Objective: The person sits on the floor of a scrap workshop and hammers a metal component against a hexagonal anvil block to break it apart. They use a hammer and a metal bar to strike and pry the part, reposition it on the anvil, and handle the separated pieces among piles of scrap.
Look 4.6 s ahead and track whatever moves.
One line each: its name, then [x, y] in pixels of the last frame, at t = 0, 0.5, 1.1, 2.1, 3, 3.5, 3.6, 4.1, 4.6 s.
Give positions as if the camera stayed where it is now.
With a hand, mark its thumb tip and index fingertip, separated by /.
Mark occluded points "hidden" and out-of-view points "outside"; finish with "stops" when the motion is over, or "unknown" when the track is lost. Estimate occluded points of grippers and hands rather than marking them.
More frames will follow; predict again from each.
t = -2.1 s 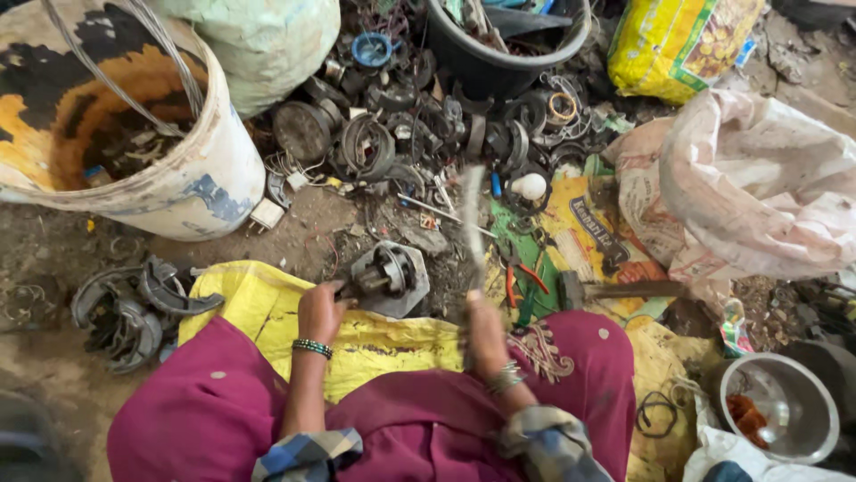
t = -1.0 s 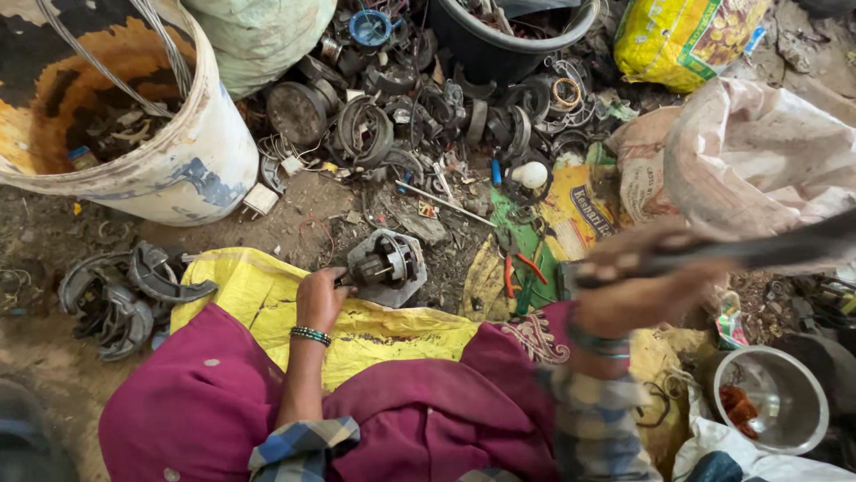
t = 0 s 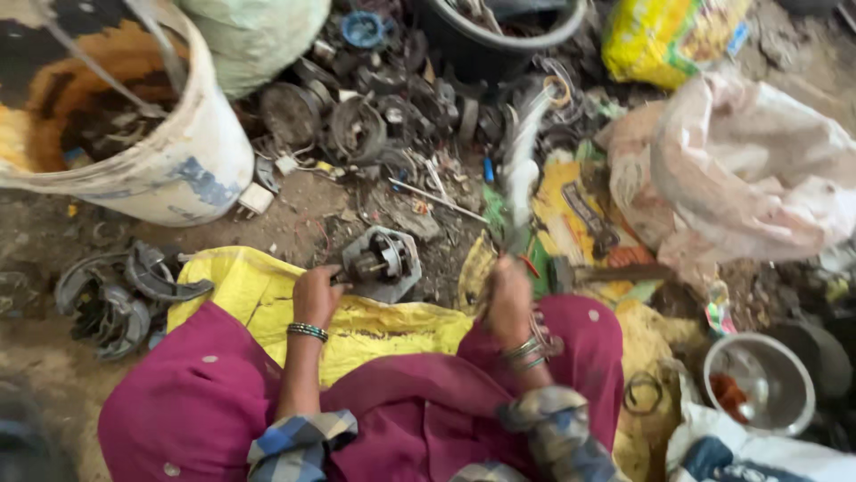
long curved metal bar: [518, 214] [439, 243] [462, 226] [641, 152] [452, 254] stops
dark motor rotor assembly: [369, 261] [370, 261] [370, 262] [374, 260] [376, 261] [387, 260] [388, 256] [373, 262] [375, 258]
left hand: [346, 281]/[337, 265] [346, 283]/[338, 266] [347, 284]/[339, 267] [355, 283]/[345, 269] [358, 262]/[351, 287] [378, 261]/[364, 262] [381, 261]/[367, 257] [368, 278]/[350, 269] [371, 270]/[365, 288]
right hand: [496, 270]/[491, 278] [432, 281]/[436, 303] [448, 267]/[448, 281] [574, 231]/[553, 228] [454, 287]/[455, 306] [453, 287]/[455, 306] [453, 289]/[454, 306] [451, 290]/[453, 306] [447, 287]/[448, 301]

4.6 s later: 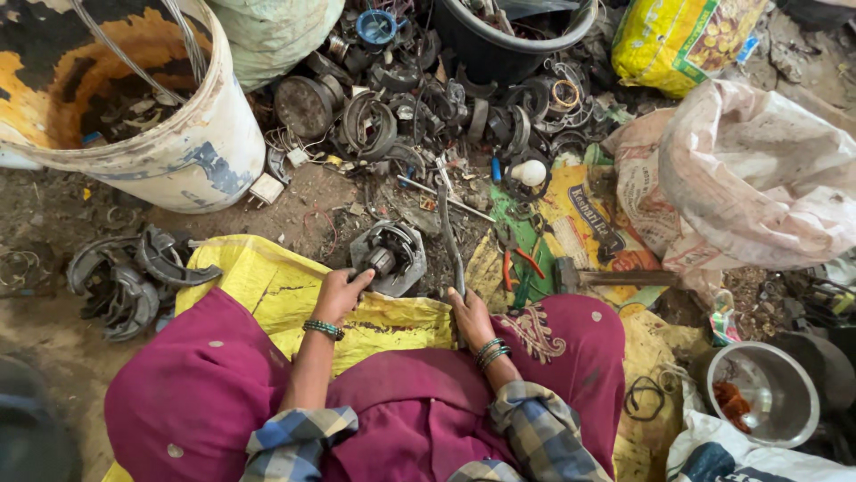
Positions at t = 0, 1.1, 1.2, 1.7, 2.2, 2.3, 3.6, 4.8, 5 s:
long curved metal bar: [453, 250] [452, 251] [456, 247] [420, 253] [419, 256] [420, 256] [451, 265] [552, 213] [478, 230]
left hand: [375, 269]/[369, 286] [366, 275]/[365, 284] [364, 267]/[361, 285] [355, 274]/[357, 285] [352, 271]/[342, 287] [355, 270]/[347, 281] [359, 271]/[348, 277] [354, 274]/[348, 286] [371, 276]/[362, 281]
right hand: [451, 289]/[451, 303] [450, 293]/[453, 303] [453, 294]/[453, 300] [429, 312]/[435, 306] [425, 309]/[431, 306] [427, 307]/[434, 307] [449, 296]/[448, 308] [510, 291]/[497, 291] [475, 278]/[468, 293]

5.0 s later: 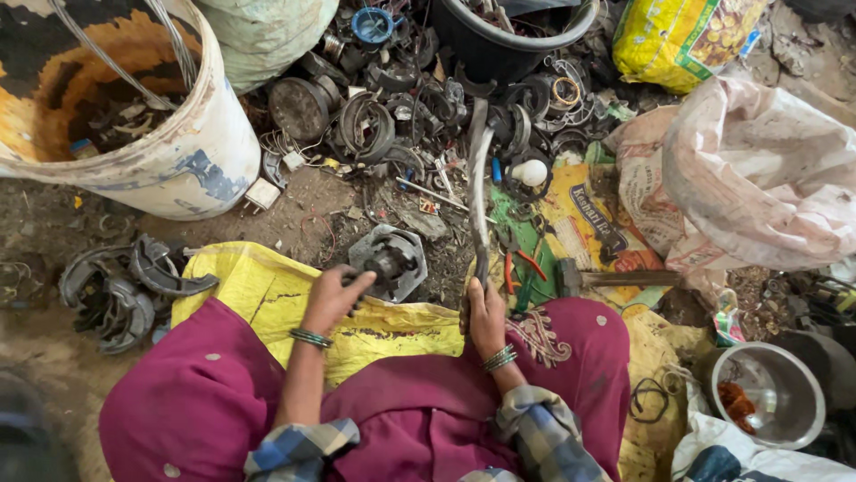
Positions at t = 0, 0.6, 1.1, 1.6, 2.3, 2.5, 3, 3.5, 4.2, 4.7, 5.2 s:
long curved metal bar: [479, 230] [453, 265] [454, 256] stops
dark motor rotor assembly: [380, 264] [393, 264] [422, 282] [428, 283] [437, 290] [428, 300] [439, 299] [449, 300] [449, 306] [439, 296] [439, 297]
left hand: [371, 277]/[362, 281] [383, 274]/[377, 284] [390, 287]/[391, 301] [396, 293]/[400, 307] [420, 310]/[415, 277] [410, 322]/[411, 273] [426, 327]/[427, 288] [448, 331]/[427, 298] [444, 339]/[442, 300] [439, 311]/[430, 305] [445, 314]/[429, 296]
right hand: [476, 278]/[469, 292] [461, 272]/[468, 257] [466, 292]/[464, 245] [473, 290]/[473, 244] [444, 319]/[468, 264] [429, 329]/[443, 274] [439, 325]/[453, 267] [453, 326]/[465, 261] [496, 313]/[507, 250] [479, 298]/[467, 259] [500, 271]/[472, 255]

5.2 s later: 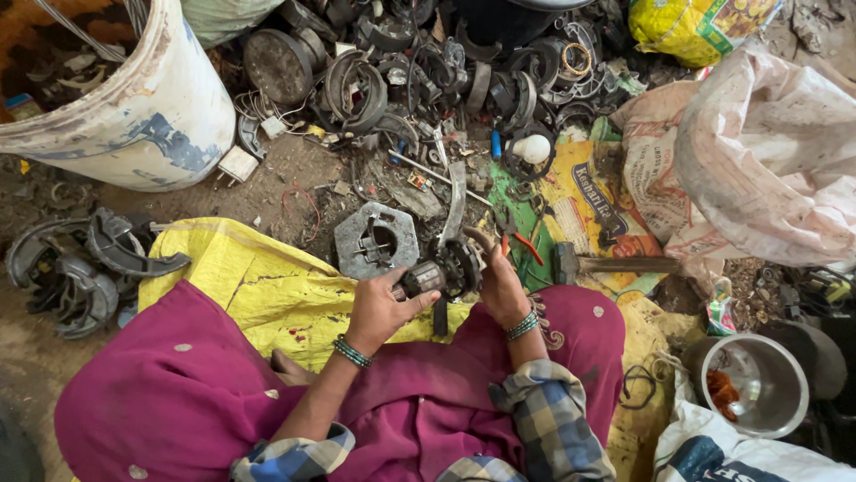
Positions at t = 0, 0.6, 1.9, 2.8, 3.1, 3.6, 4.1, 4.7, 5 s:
dark motor rotor assembly: [431, 276] [431, 270] [316, 212] [326, 223] [321, 223] [323, 231] [345, 234] [351, 230] [359, 227]
curved metal fragment: [477, 241] [469, 247] [440, 238] [486, 227] [482, 239] [780, 114] hidden hidden hidden
left hand: [436, 294]/[420, 275] [428, 280]/[431, 284] [309, 221]/[318, 230] [319, 233]/[323, 237] [315, 236]/[318, 244] [319, 236]/[321, 245] [344, 242]/[341, 245] [334, 224]/[345, 247] [345, 222]/[349, 243]
right hand: [495, 251]/[466, 232] [475, 290]/[449, 244] [436, 249]/[433, 239] [516, 237]/[507, 235] [502, 239]/[498, 239] [751, 193]/[745, 176] [432, 289]/[446, 278] [428, 290]/[448, 273] [423, 286]/[448, 276]

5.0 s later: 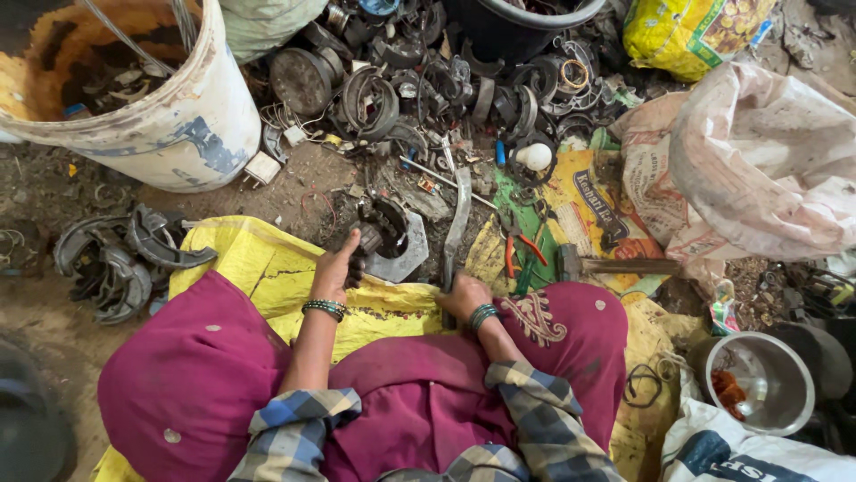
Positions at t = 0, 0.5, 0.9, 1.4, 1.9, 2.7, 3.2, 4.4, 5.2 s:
long curved metal bar: [452, 245] [456, 241] [458, 242] [455, 242] [468, 240] [452, 240] [452, 242] [504, 177] [599, 149]
dark motor rotor assembly: [370, 236] [380, 241] [377, 238] [377, 247] [377, 241] [387, 240] stops
left hand: [357, 230]/[360, 251] [371, 238]/[370, 260] [369, 238]/[362, 246] [366, 275]/[358, 238] [365, 266]/[352, 244] [412, 262]/[374, 205] [409, 260]/[373, 211] [382, 227]/[330, 198] [270, 213]/[248, 201]
right hand: [432, 294]/[456, 284] [448, 277]/[449, 278] [444, 274]/[450, 274] [445, 274]/[445, 277] [449, 276]/[454, 279] [439, 285]/[442, 287] [437, 287]/[439, 290] [496, 264]/[491, 263] [540, 242]/[528, 233]

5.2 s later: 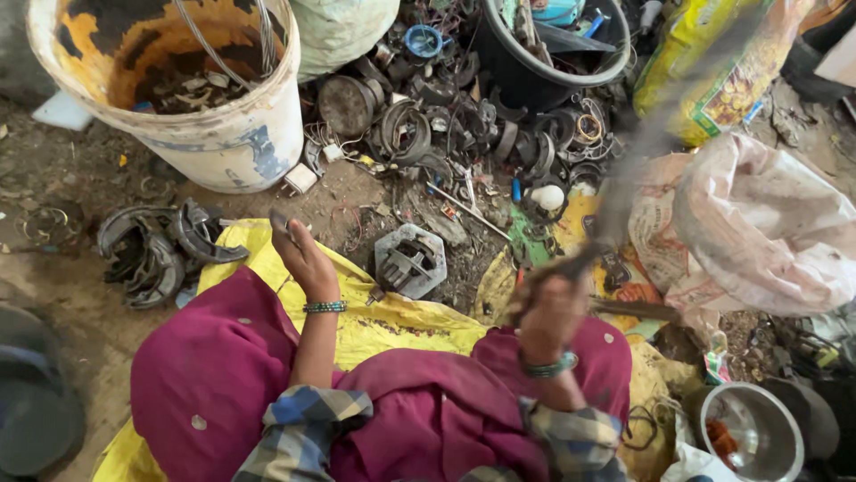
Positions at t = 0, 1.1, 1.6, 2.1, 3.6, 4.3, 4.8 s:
long curved metal bar: [622, 194] [445, 249] [694, 231] [566, 199] [681, 239] [443, 251] [442, 251]
dark motor rotor assembly: [403, 265] [403, 265] [386, 264] stops
left hand: [294, 225]/[274, 212] [276, 228]/[268, 215] [357, 288]/[345, 276] [360, 278]/[348, 269] [365, 271]/[348, 274] [377, 284]/[355, 260] [382, 267]/[366, 283]
right hand: [551, 277]/[540, 268] [454, 289]/[462, 291] [545, 306]/[536, 296] [516, 278]/[513, 267] [553, 312]/[536, 296] [450, 307]/[452, 309] [447, 304]/[451, 309]

